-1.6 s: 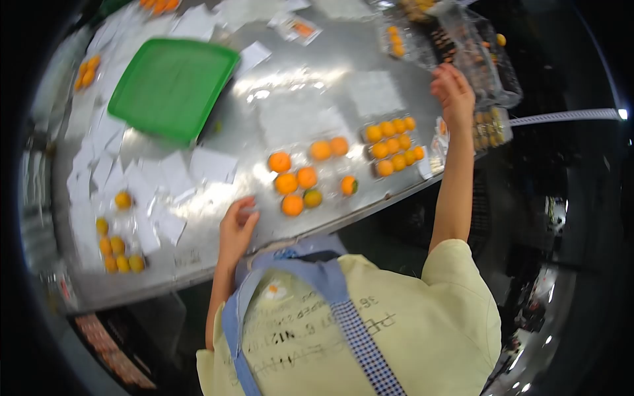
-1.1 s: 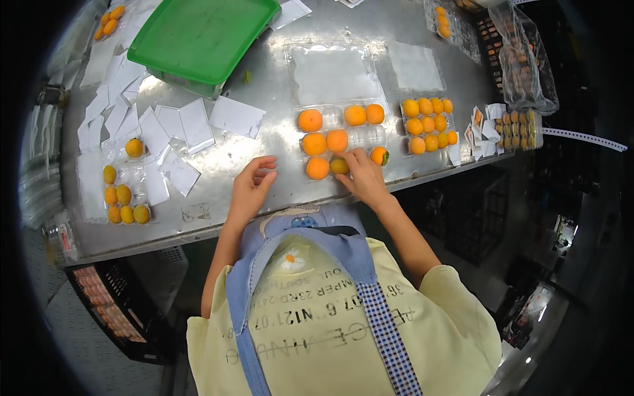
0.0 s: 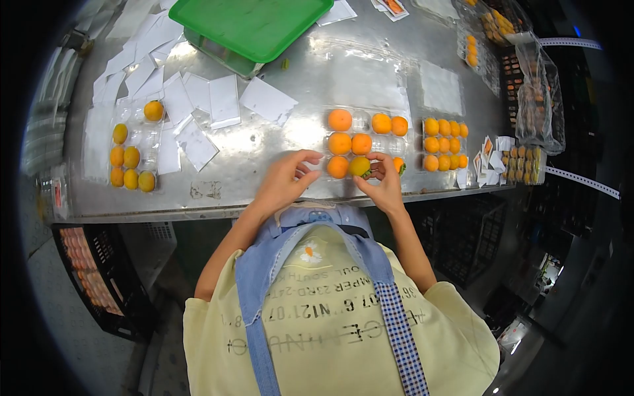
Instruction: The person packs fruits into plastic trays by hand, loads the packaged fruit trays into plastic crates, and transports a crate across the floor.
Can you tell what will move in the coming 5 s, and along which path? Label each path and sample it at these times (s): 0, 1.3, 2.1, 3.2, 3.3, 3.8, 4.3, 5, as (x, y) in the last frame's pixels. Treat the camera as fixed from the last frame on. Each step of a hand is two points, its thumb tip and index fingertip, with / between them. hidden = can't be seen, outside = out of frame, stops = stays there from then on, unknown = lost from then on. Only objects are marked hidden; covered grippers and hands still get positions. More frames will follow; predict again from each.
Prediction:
greenish-yellow citrus fruit: (360, 166) (115, 110) (122, 111) (117, 112) (123, 112) stops
orange: (340, 144) (340, 144) (340, 144) (340, 144) (340, 144) (343, 144) (351, 162) (467, 151)
left hand: (316, 176)/(319, 156) (121, 112)/(109, 108) (126, 110)/(118, 107) (122, 107)/(111, 116) (122, 106)/(113, 116) (125, 105)/(111, 110) (218, 127)/(213, 115) (334, 157)/(327, 143)
right hand: (356, 179)/(368, 157) (333, 170)/(329, 161) (330, 167)/(327, 160) (333, 154)/(348, 135) (332, 153)/(348, 134) (336, 151)/(353, 135) (352, 176)/(362, 152) (484, 157)/(476, 149)

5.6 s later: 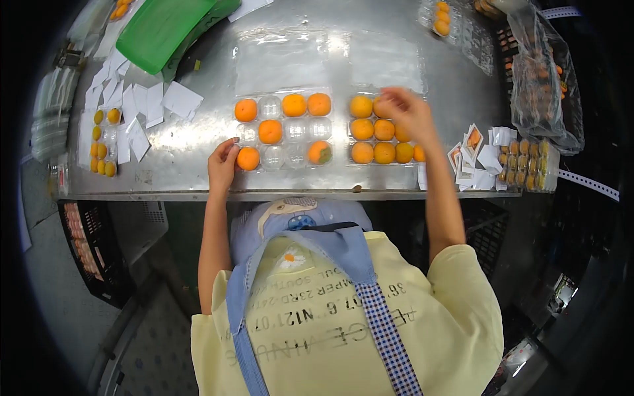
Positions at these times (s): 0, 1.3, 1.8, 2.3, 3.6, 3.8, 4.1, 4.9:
orange: (246, 110) (246, 110) (246, 110) (246, 110) (231, 151) (224, 145) (233, 145) (291, 115)
left hand: (236, 147)/(237, 140) (236, 148)/(237, 141) (237, 148)/(237, 141) (236, 148)/(235, 141) (220, 171)/(219, 125) (189, 147)/(225, 131) (202, 138)/(239, 138) (244, 169)/(233, 147)
right hand: (382, 105)/(383, 92) (315, 161)/(320, 138) (291, 128)/(293, 111) (293, 107)/(299, 91) (286, 145)/(276, 149) (280, 149)/(272, 158) (249, 158)/(254, 139) (283, 127)/(293, 103)

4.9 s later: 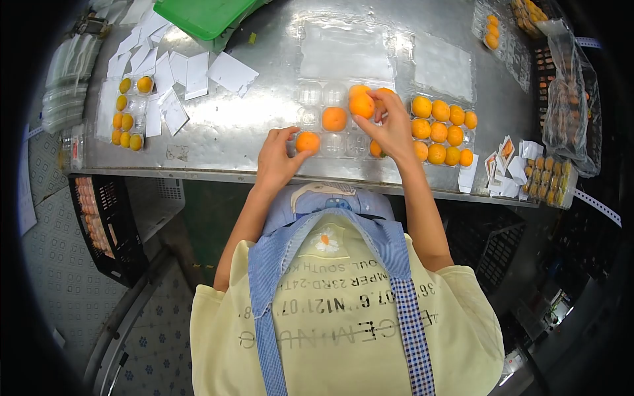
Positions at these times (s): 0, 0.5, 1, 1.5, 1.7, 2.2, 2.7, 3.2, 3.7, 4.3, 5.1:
orange: (362, 106) (341, 89) (336, 94) stops
orange: (307, 144) (309, 144) (304, 133) (313, 137) (320, 142) (389, 121) hidden hidden hidden hidden hidden
orange with a green leaf: (376, 148) (376, 148) (376, 148) (376, 148) (376, 148) (376, 148) (376, 148) (378, 146) (395, 145) (381, 148) (381, 148)
orange: (385, 96) (385, 96) (385, 96) (385, 96) (385, 96) (385, 96) (385, 96) (385, 96) (385, 96) (385, 96) (393, 131)
left hand: (308, 154)/(297, 130) (309, 154)/(305, 132) (298, 136)/(302, 119) (297, 131)/(314, 129) (307, 136)/(316, 137) (323, 133)/(335, 137) (315, 141)/(321, 139) (305, 135)/(312, 138) (304, 134)/(309, 136) (305, 137)/(311, 139) (369, 134)/(370, 122)
right hand: (360, 118)/(372, 95) (338, 98)/(343, 77) (336, 101)/(339, 85) (334, 132)/(333, 113) (322, 158)/(319, 127) (396, 131)/(395, 108) (540, 109)/(539, 101) (378, 158)/(388, 134) (394, 158)/(409, 133) (393, 122)/(399, 99) (391, 147)/(401, 114)

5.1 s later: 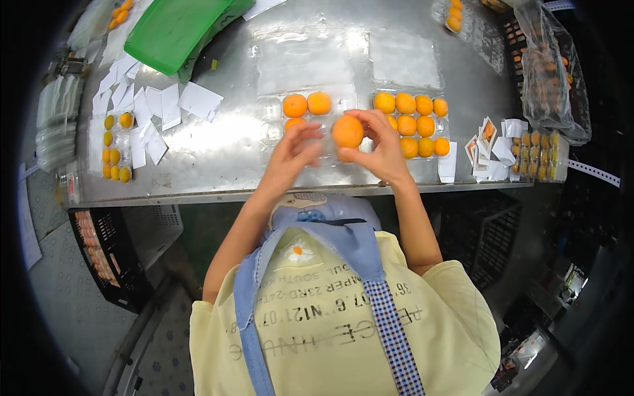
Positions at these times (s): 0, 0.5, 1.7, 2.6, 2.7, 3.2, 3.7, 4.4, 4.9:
clear plastic tray of twelve oranges: (411, 125) (411, 125) (411, 127) (403, 111) (372, 95) (165, 33) (172, 21) (156, 33) (157, 32)
left hand: (317, 139)/(320, 127) (325, 122)/(349, 129) (377, 76)/(359, 69) (352, 28)/(352, 37) (305, 11)/(307, 23) outside/(133, 1) outside (126, 14)/(130, 9) (104, 86)/(108, 79)
right hand: (345, 148)/(349, 114) (377, 142)/(375, 123) (452, 131)/(457, 120) (455, 125)/(450, 124) (434, 109)/(428, 108) (198, 24)/(202, 26) (184, 22)/(191, 23) (178, 32)/(190, 28) (181, 62)/(190, 56)

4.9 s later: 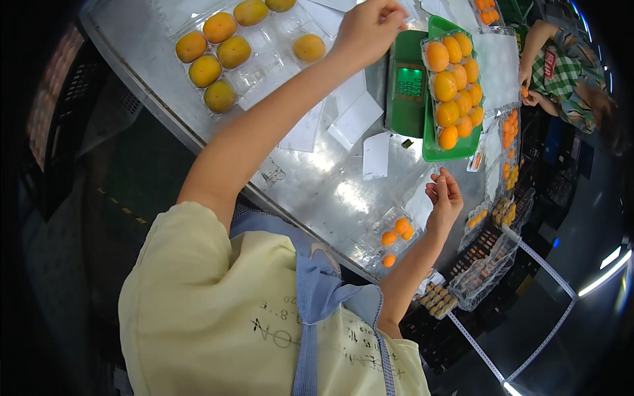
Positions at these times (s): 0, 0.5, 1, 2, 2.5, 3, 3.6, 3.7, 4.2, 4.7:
orange: (402, 226) (402, 226) (402, 226) (402, 226) (402, 226) (402, 226) (402, 226) (402, 226) (402, 226) (413, 235)
orange with a green leaf: (388, 260) (388, 260) (388, 260) (388, 260) (388, 260) (388, 260) (388, 260) (388, 260) (388, 260) (401, 266)
partly filled clear plastic tray of oranges: (391, 241) (391, 241) (391, 241) (391, 241) (391, 241) (391, 241) (391, 241) (391, 241) (391, 241) (404, 250)
left hand: (398, 17)/(401, 15) (359, 81)/(363, 83) (368, 110)/(368, 106) (398, 244)/(390, 245) (389, 258)/(385, 258) (385, 263)/(380, 260) (386, 309)/(385, 307) (384, 314)/(384, 312) (384, 269)/(384, 266) (395, 232)/(395, 229)
right hand: (442, 177)/(441, 171) (431, 175)/(430, 167) (426, 174)/(425, 166) (397, 239)/(400, 234) (394, 254)/(397, 252) (386, 261)/(389, 258) (392, 309)/(393, 308) (389, 315)/(390, 314) (388, 301)/(384, 300) (382, 300)/(383, 297)

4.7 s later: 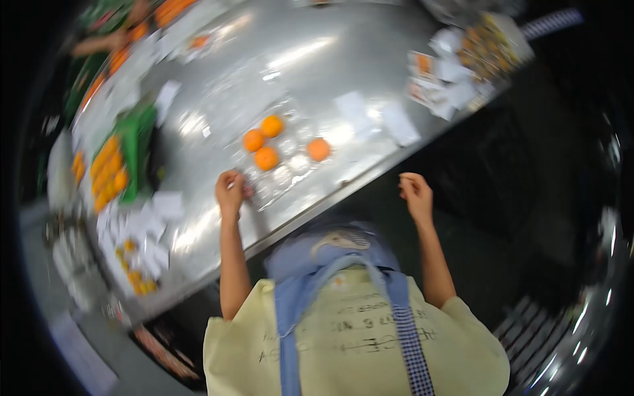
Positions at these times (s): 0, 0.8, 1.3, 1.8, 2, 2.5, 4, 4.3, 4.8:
orange: (254, 141) (306, 97) stops
orange with a green leaf: (318, 149) (370, 107) stops
clear plastic tray of twelve oranges: (108, 172) (108, 172) (108, 172) (108, 172) (109, 177) (107, 177) (238, 191) stops
partly filled clear plastic tray of oranges: (277, 153) (329, 106) stops
left hand: (240, 176)/(238, 174) (293, 143)/(289, 143) (179, 234)/(173, 234) (95, 220)/(100, 216) (93, 211)/(100, 205) (92, 212)/(95, 206) (206, 251)/(212, 252) (211, 260)/(218, 258) (230, 277)/(237, 278)
right hand: (403, 180)/(402, 176) (485, 174)/(466, 176) (385, 138)/(374, 133) (119, 153)/(123, 148) (117, 153)/(122, 149) (115, 149)/(116, 146) (199, 251)/(196, 248) (207, 254)/(205, 254) (231, 270)/(229, 267)

